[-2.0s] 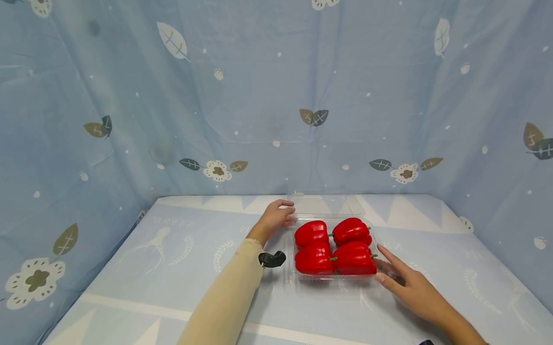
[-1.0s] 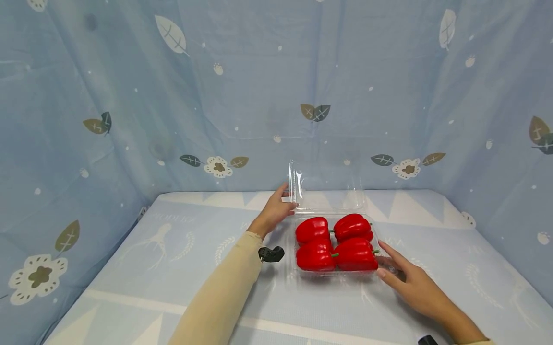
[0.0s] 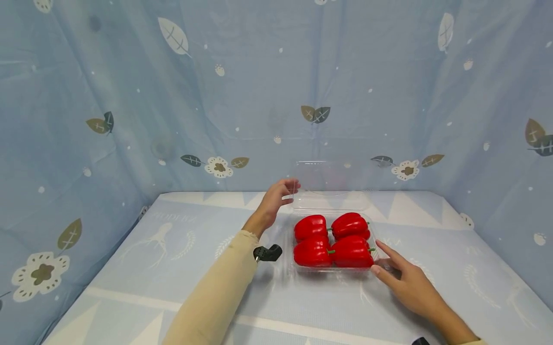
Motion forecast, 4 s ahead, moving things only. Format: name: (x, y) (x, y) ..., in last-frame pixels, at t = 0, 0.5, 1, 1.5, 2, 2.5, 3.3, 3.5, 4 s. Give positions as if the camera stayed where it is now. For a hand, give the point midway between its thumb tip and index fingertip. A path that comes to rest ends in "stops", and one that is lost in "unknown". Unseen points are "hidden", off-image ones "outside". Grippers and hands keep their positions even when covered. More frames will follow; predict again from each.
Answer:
clear plastic clamshell box of red peppers: (332, 227) (333, 230) (338, 236) (338, 239) stops
left hand: (291, 185) (295, 182) (301, 214) (299, 237) (296, 245) (292, 250) (291, 256) stops
right hand: (372, 254) (372, 254) (378, 251) (388, 249) (388, 252) (385, 252) stops

